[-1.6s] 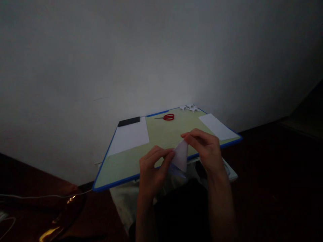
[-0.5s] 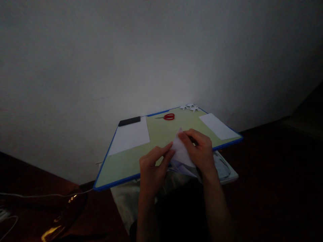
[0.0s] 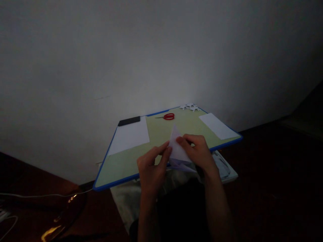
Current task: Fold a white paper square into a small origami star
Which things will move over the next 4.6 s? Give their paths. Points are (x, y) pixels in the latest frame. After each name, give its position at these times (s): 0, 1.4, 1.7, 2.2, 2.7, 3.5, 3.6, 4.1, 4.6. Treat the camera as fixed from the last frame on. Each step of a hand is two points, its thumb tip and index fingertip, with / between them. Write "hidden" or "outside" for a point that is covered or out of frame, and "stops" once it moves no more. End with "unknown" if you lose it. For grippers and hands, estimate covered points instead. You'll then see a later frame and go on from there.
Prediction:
folded white paper: (178, 151) (182, 157) (184, 158) (182, 157) (175, 162) (172, 165) (171, 165) (163, 165) (158, 163)
left hand: (170, 150)/(171, 143) (175, 153)/(177, 150) (177, 156)/(179, 151) (174, 153)/(175, 148) (164, 147)/(164, 147) (161, 145)/(161, 149) (160, 145)/(160, 148) (146, 145)/(145, 147) (135, 145)/(135, 148)
right hand: (175, 138)/(182, 150) (181, 134)/(178, 139) (183, 134)/(183, 139) (183, 131)/(181, 138) (167, 150)/(171, 155) (167, 151)/(169, 155) (168, 152)/(172, 155) (170, 158)/(176, 160) (175, 154)/(181, 158)

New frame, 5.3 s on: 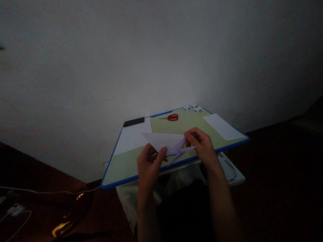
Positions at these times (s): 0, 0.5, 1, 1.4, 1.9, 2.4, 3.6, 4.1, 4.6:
folded white paper: (169, 145) (168, 144) (169, 141) (169, 142) (167, 145) (167, 143) (171, 137) (170, 139) (166, 137)
left hand: (168, 148)/(163, 148) (161, 144)/(160, 154) (171, 149)/(166, 145) (169, 149)/(165, 148) (165, 146)/(164, 143) (162, 145)/(167, 145) (159, 144)/(160, 146) (169, 143)/(158, 146) (166, 144)/(158, 145)
right hand: (184, 132)/(187, 140) (180, 149)/(180, 126) (180, 138)/(185, 142) (182, 138)/(183, 142) (180, 138)/(184, 146) (176, 138)/(176, 139) (182, 136)/(182, 135) (180, 135)/(179, 135) (172, 140)/(170, 135)

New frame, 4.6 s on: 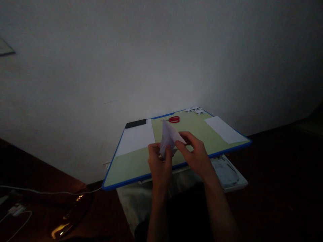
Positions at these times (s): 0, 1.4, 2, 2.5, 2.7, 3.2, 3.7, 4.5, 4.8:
folded white paper: (169, 138) (168, 147) (168, 146) (165, 146) (163, 146) (163, 145) (167, 143) (170, 141) (167, 140)
left hand: (169, 145)/(161, 147) (171, 145)/(153, 136) (171, 145)/(169, 149) (168, 144)/(167, 151) (165, 144)/(164, 150) (165, 143)/(164, 148) (173, 145)/(170, 146) (175, 146)/(172, 148) (172, 144)/(169, 144)
right hand: (176, 142)/(173, 137) (173, 148)/(172, 142) (174, 145)/(174, 143) (174, 147)/(170, 143) (178, 143)/(173, 142) (173, 146)/(170, 146) (179, 139)/(173, 137) (191, 130)/(189, 126) (173, 149)/(175, 131)

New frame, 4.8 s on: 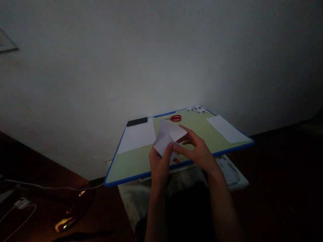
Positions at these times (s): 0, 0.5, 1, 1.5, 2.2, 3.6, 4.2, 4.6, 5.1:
folded white paper: (168, 138) (170, 138) (166, 142) (168, 145) (175, 145) (178, 148) (180, 149) (179, 148) (182, 154)
left hand: (173, 142)/(170, 142) (175, 144)/(172, 144) (175, 143)/(172, 144) (161, 142)/(168, 146) (168, 143)/(165, 139) (171, 150)/(168, 146) (172, 152)/(170, 146) (171, 150)/(170, 145) (171, 152)/(173, 148)
right hand: (173, 147)/(176, 129) (181, 136)/(180, 136) (172, 147)/(167, 135) (173, 143)/(170, 133) (177, 141)/(176, 129) (184, 144)/(180, 137) (182, 151)/(183, 144) (180, 150)/(182, 143) (181, 142)/(183, 151)

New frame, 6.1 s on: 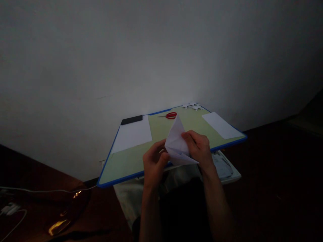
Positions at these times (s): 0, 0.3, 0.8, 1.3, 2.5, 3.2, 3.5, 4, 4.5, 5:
folded white paper: (178, 144) (175, 141) (178, 145) (186, 149) (188, 152) (190, 150) (189, 152) (172, 140) (168, 140) (170, 138)
left hand: (169, 151)/(170, 141) (173, 144)/(170, 144) (177, 144)/(175, 153) (184, 147)/(179, 158) (187, 149)/(181, 161) (191, 149)/(189, 160) (190, 150)/(187, 162) (171, 140)/(170, 150) (159, 145)/(169, 142) (167, 142)/(171, 149)
right hand: (182, 132)/(186, 145) (180, 131)/(183, 145) (177, 134)/(183, 143) (191, 127)/(191, 131) (200, 124)/(198, 130) (200, 124)/(201, 143) (201, 123)/(200, 140) (183, 129)/(186, 120) (167, 147)/(169, 124) (178, 133)/(170, 125)

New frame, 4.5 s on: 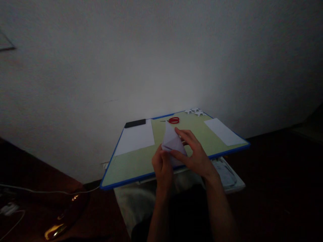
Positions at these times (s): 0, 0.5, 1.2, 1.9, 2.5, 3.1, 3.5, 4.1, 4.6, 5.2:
folded white paper: (172, 144) (175, 142) (170, 144) (171, 150) (168, 150) (170, 151) (170, 152) (165, 153) stops
left hand: (165, 149)/(173, 146) (172, 146)/(175, 152) (177, 146)/(173, 151) (172, 147)/(171, 148) (166, 144)/(166, 147) (167, 145)/(168, 144) (168, 146)/(168, 146) (160, 144)/(161, 147) (159, 146)/(160, 147) (164, 148)/(158, 140)
right hand: (171, 151)/(173, 128) (182, 138)/(175, 130) (183, 138)/(181, 138) (173, 145)/(170, 142) (172, 149)/(167, 142) (172, 147)/(170, 145) (172, 148)/(171, 148) (179, 147)/(173, 144) (176, 152)/(173, 148) (175, 151)/(167, 142)

